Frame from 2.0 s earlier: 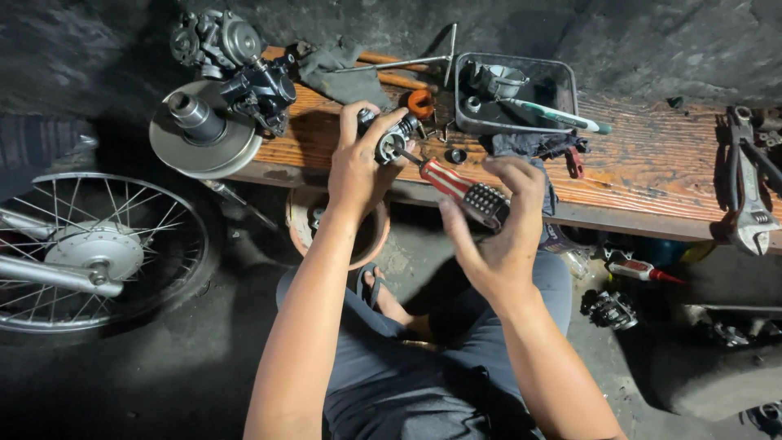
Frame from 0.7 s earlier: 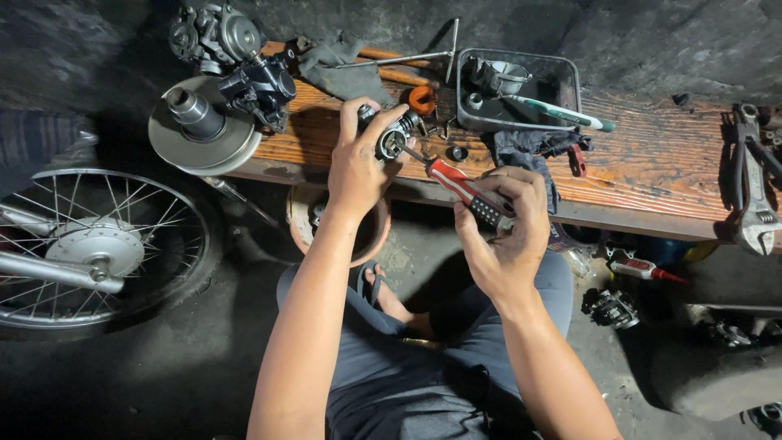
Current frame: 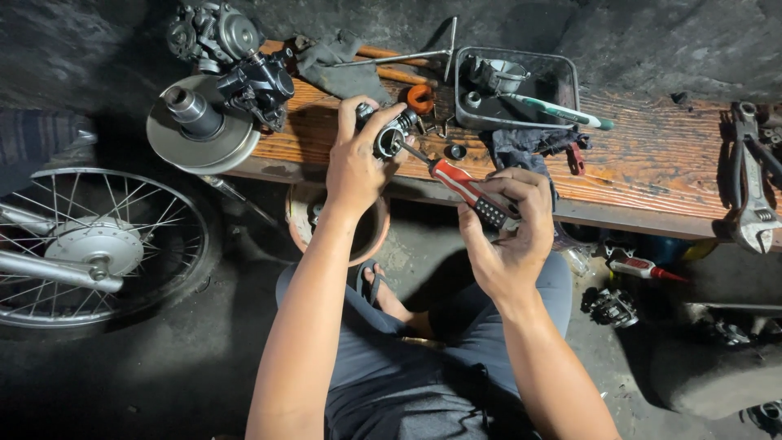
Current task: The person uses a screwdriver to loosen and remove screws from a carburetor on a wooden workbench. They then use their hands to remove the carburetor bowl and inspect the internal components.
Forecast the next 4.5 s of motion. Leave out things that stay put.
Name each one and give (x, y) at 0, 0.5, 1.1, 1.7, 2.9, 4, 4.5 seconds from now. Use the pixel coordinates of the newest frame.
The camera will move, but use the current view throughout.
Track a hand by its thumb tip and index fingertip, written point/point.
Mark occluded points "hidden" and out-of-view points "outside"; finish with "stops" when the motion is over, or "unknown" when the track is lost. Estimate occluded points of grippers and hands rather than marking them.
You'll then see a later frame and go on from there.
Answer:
red-and-white handled screwdriver: (464, 187) (468, 187) (473, 187) (484, 183) (472, 177) stops
right hand: (465, 197)/(484, 185) (469, 198)/(488, 187) (474, 197)/(494, 189) (487, 195)/(505, 188) (474, 183)/(487, 175) (470, 179)/(487, 170) (478, 182)/(495, 176)

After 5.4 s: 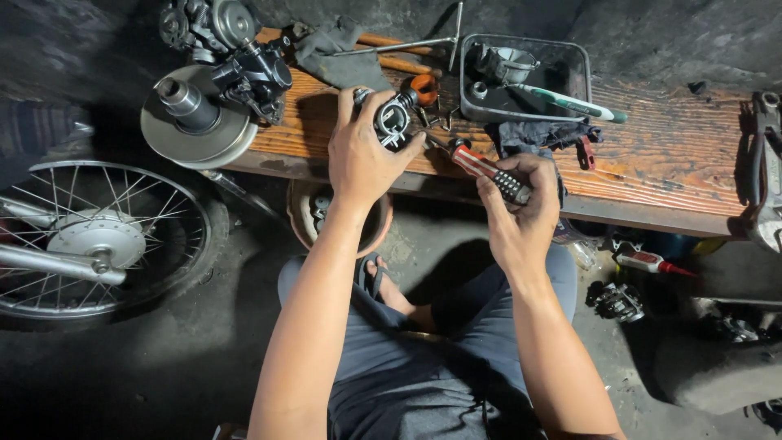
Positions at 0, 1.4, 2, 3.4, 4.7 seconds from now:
red-and-white handled screwdriver: (480, 167) (568, 146) (558, 149) (557, 153) (476, 145)
small silver carburetor body: (387, 119) (389, 122) (391, 127) (374, 111) (371, 117)
metal shaft with black coil spring: (408, 99) (410, 105) (413, 113) (401, 110) (389, 114)
left hand: (422, 141)/(395, 98) (419, 136)/(399, 99) (419, 137)/(405, 104) (387, 113)/(375, 82) (396, 134)/(382, 97)
right hand: (485, 172)/(504, 167) (576, 155)/(598, 143) (562, 161)/(577, 150) (558, 166)/(576, 146) (486, 162)/(490, 140)

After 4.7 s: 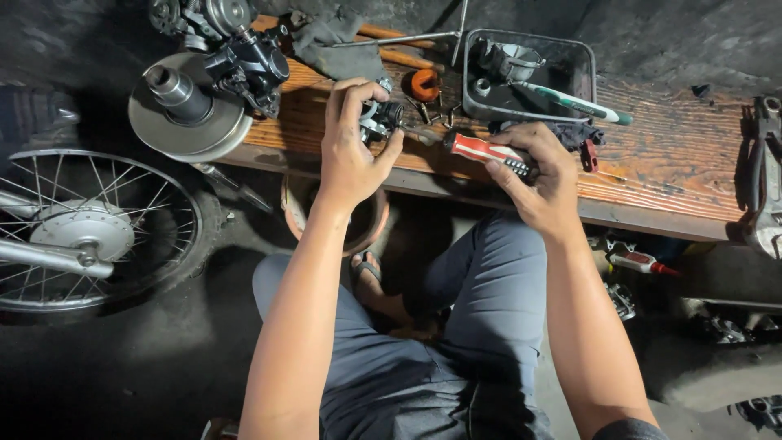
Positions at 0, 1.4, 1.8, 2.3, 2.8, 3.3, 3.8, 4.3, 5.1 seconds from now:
right hand: (489, 168)/(494, 145) (515, 145)/(508, 139) (513, 162)/(530, 110) (528, 150)/(542, 112) (495, 163)/(541, 108) (522, 148)/(550, 103) (491, 164)/(541, 104) (524, 149)/(543, 107) (518, 154)/(554, 105)

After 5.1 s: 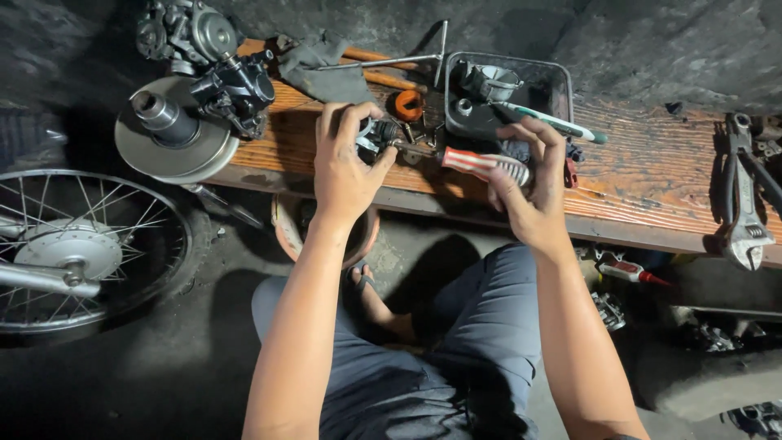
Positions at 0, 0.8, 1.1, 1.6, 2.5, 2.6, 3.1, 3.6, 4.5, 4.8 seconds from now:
red-and-white handled screwdriver: (472, 163) (475, 160) (473, 159) (474, 161) (477, 156) (475, 157) (476, 156) (479, 154) (479, 153) (487, 145)
right hand: (498, 167)/(530, 120) (481, 174)/(518, 127) (499, 163)/(524, 124) (479, 175)/(517, 129) (496, 169)/(509, 137) (487, 175)/(511, 136) (500, 163)/(517, 129) (498, 166)/(507, 143) (500, 165)/(509, 144) (509, 159)/(517, 141)

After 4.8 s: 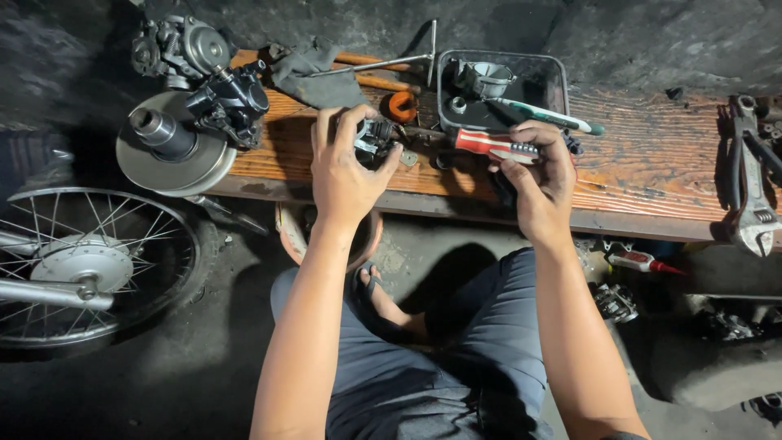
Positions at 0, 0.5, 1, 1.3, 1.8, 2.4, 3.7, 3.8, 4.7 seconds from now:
red-and-white handled screwdriver: (486, 143) (492, 146) (529, 154) (527, 162) stops
small silver carburetor body: (365, 138) (361, 136) (361, 137) (362, 140) (358, 140) (355, 142) (358, 137) (357, 137) (349, 133)
metal shaft with black coil spring: (384, 130) (389, 129) (383, 129) (386, 131) (380, 133) (372, 134) (394, 140) (399, 140) (401, 133)
left hand: (399, 151)/(376, 115) (386, 142)/(388, 115) (383, 151)/(379, 116) (382, 151)/(380, 119) (381, 160)/(378, 116) (368, 162)/(374, 107) (358, 141)/(371, 111) (359, 141)/(370, 111) (365, 140)/(345, 102)
right hand: (509, 156)/(516, 137) (519, 153)/(529, 136) (549, 176)/(572, 158) (537, 175)/(552, 165) (518, 177)/(530, 165) (377, 146)/(374, 118) (396, 148)/(397, 130) (401, 150)/(403, 130) (395, 141)/(399, 122)

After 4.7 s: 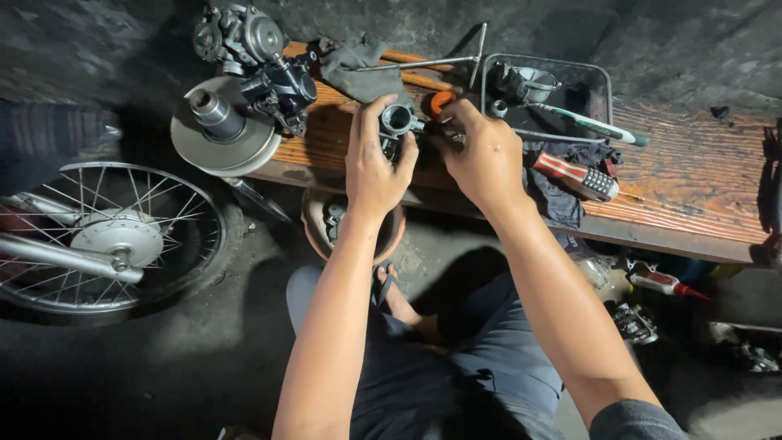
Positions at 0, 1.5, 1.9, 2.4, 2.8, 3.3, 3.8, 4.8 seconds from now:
small silver carburetor body: (397, 126) (402, 120) (404, 117) (496, 56) (529, 58) (530, 83) (541, 98) (524, 92)
green-and-white toothbrush: (594, 123) (569, 122) (568, 122) (564, 128) (618, 90) (590, 82) hidden hidden
left hand: (412, 134)/(397, 96) (430, 129)/(404, 98) (433, 124)/(403, 95) (526, 49)/(494, 35) (560, 59)/(525, 41) (566, 99)/(540, 67) (546, 115)/(557, 65) (539, 92)/(524, 56)
right hand: (439, 138)/(445, 120) (585, 127)/(585, 120) (600, 126)/(594, 122) (595, 133)/(587, 124) (643, 107)/(644, 106) (618, 103)/(614, 100) (587, 76)/(572, 106) (554, 110)/(566, 60)

